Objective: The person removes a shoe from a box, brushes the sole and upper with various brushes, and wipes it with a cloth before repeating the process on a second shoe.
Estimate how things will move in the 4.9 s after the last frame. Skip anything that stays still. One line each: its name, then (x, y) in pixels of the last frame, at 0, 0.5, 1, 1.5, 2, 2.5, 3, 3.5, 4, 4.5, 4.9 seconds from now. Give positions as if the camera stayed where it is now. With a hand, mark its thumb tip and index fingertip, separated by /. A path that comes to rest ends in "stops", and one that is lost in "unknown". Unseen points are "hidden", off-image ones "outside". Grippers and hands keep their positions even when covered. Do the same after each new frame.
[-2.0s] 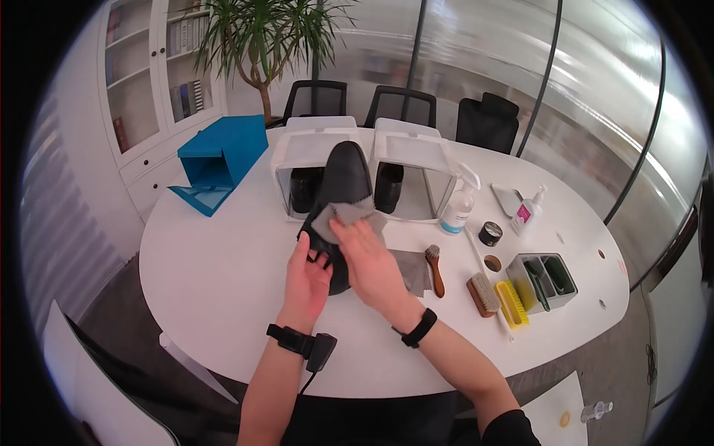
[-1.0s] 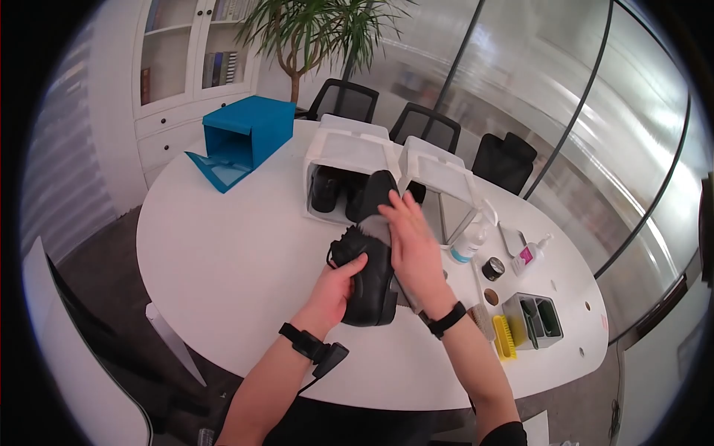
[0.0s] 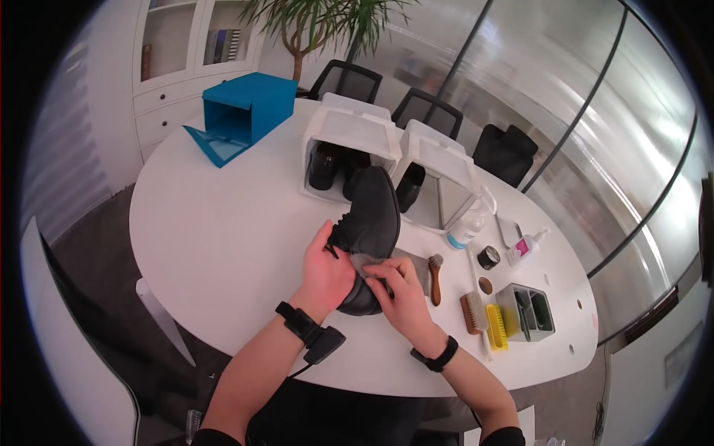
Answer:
black leather lace-up shoe: (367, 237) (356, 236) (397, 237) (407, 241) (395, 250) (386, 257) (384, 265) (367, 243) (346, 250) (351, 258) (351, 257)
grey polishing cloth: (369, 266) (362, 296) (391, 279) (431, 240) (452, 223) (401, 248) (425, 245) (460, 253) (414, 224) (345, 229) (331, 247)
left hand: (331, 222)/(361, 218) (322, 223)/(355, 217) (360, 240)/(382, 240) (370, 259)/(392, 243) (378, 273)/(395, 250) (384, 270)/(395, 266) (385, 272)/(383, 278) (376, 265)/(368, 273) (381, 273)/(378, 263) (376, 294)/(381, 278) (379, 289)/(385, 271)
right hand: (370, 283)/(371, 269) (374, 319)/(367, 313) (402, 291)/(387, 284) (436, 257)/(430, 242) (449, 232)/(452, 221) (403, 261)/(398, 251) (415, 257)/(422, 248) (465, 241)/(464, 235) (409, 232)/(405, 222) (320, 258)/(312, 245) (324, 248)/(330, 234)

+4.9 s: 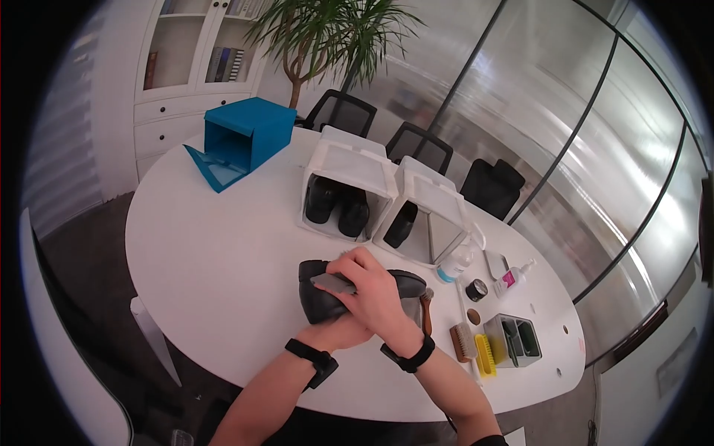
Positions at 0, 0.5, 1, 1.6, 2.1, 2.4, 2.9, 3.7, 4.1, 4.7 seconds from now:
black leather lace-up shoe: (349, 291) (353, 290) (345, 286) (344, 278) (353, 283) (364, 276) (387, 279) (345, 268) (373, 279) (352, 283)
grey polishing cloth: (336, 283) (418, 279) (397, 286) (384, 276) (430, 276) (444, 273) (454, 275) (367, 303) (391, 277) (357, 323)
left hand: (376, 321)/(381, 305) (376, 314)/(379, 297) (375, 310)/(375, 287) (364, 306)/(369, 284) (371, 305)/(374, 295) (357, 294)/(359, 286) (361, 289)/(373, 272) (337, 253)/(347, 252) (365, 272)/(370, 273) (332, 267)/(344, 278)
right hand: (328, 284)/(335, 271) (411, 277)/(418, 270) (390, 285)/(395, 267) (380, 297)/(375, 277) (432, 278)/(432, 262) (441, 275)/(447, 258) (452, 275)/(460, 257) (371, 312)/(368, 287) (389, 281)/(389, 262) (369, 332)/(356, 329)

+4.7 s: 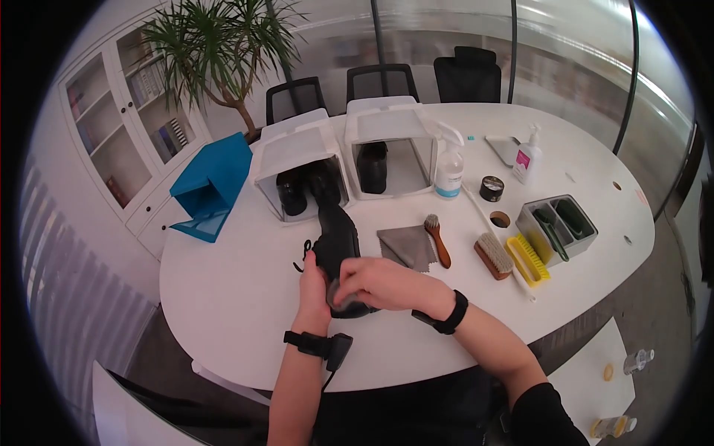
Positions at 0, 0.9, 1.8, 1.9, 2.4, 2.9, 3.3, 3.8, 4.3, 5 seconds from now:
black leather lace-up shoe: (338, 254) (323, 247) (318, 246) (323, 245) (325, 249) (332, 258) (374, 264) (346, 234) (346, 224) (354, 257)
grey polishing cloth: (340, 295) (354, 241) (326, 255) (328, 253) (343, 239) (366, 251) (375, 229) (389, 198) (356, 203) (365, 215)
left hand: (308, 251)/(331, 253) (309, 243)/(323, 234) (305, 264)/(320, 243) (303, 262)/(316, 240) (306, 264)/(320, 244) (306, 274)/(320, 257) (346, 278)/(362, 258) (365, 266)/(364, 252) (373, 281)/(370, 256) (355, 295)/(357, 287)
right hand: (359, 298)/(341, 302) (362, 260)/(352, 246) (343, 288)/(323, 276) (347, 286)/(323, 278) (360, 257)/(359, 237) (368, 254)/(360, 240) (400, 224)/(404, 218) (387, 208)/(389, 196) (370, 235)/(345, 203) (383, 221)/(360, 214)

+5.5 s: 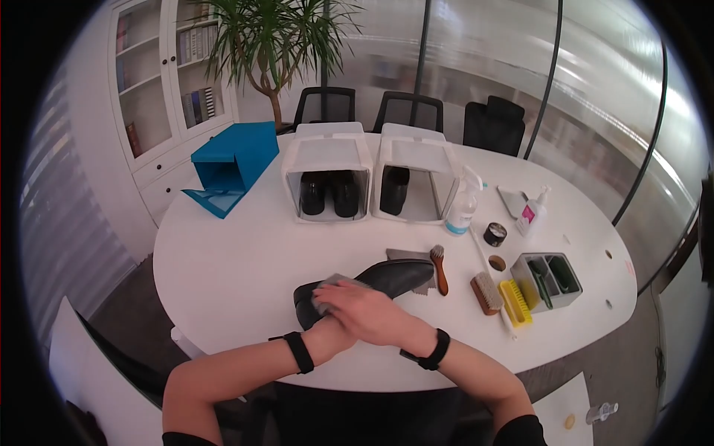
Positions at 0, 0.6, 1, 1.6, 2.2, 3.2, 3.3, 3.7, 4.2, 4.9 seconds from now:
black leather lace-up shoe: (359, 289) (357, 293) (360, 291) (356, 293) (372, 275) (392, 278) (392, 281) (361, 290) (337, 274) (340, 301)
grey polishing cloth: (334, 291) (408, 270) (325, 295) (364, 285) (434, 265) (445, 188) (419, 202) (387, 239) (372, 276) (344, 382)
left hand: (360, 326)/(362, 322) (366, 320)/(360, 323) (360, 329)/(366, 313) (350, 325)/(338, 326) (346, 316)/(346, 311) (381, 316)/(391, 290) (380, 315)/(391, 288) (354, 294)/(360, 290) (315, 263)/(336, 259) unknown
right hand: (337, 309)/(321, 296) (430, 285)/(408, 270) (342, 311)/(323, 296) (382, 303)/(357, 288) (444, 288)/(430, 256) (456, 211)/(441, 189) (444, 217)/(429, 198) (394, 273)/(379, 253) (360, 321)/(346, 297) (374, 403)/(341, 404)

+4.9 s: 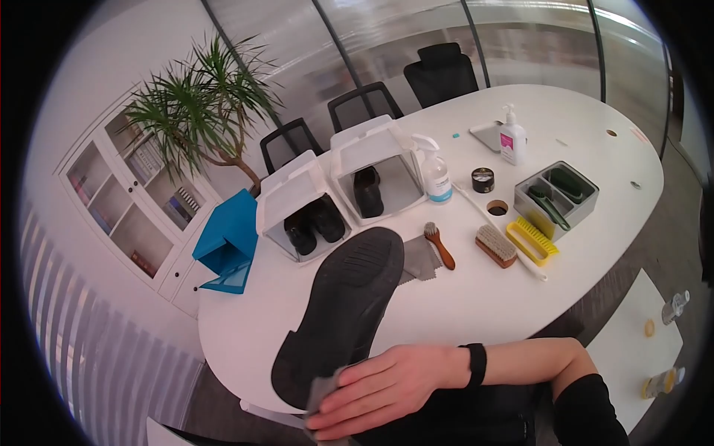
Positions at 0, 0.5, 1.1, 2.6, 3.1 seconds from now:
black leather lace-up shoe: (339, 326) (347, 344) (346, 361) (399, 215) (401, 190)
grey polishing cloth: (327, 404) (336, 411) (416, 225) (458, 197) (455, 205)
right hand: (366, 415)/(326, 423) (380, 404)/(347, 411) (424, 239)/(412, 217) (469, 203)/(461, 190) (467, 208)/(459, 196)

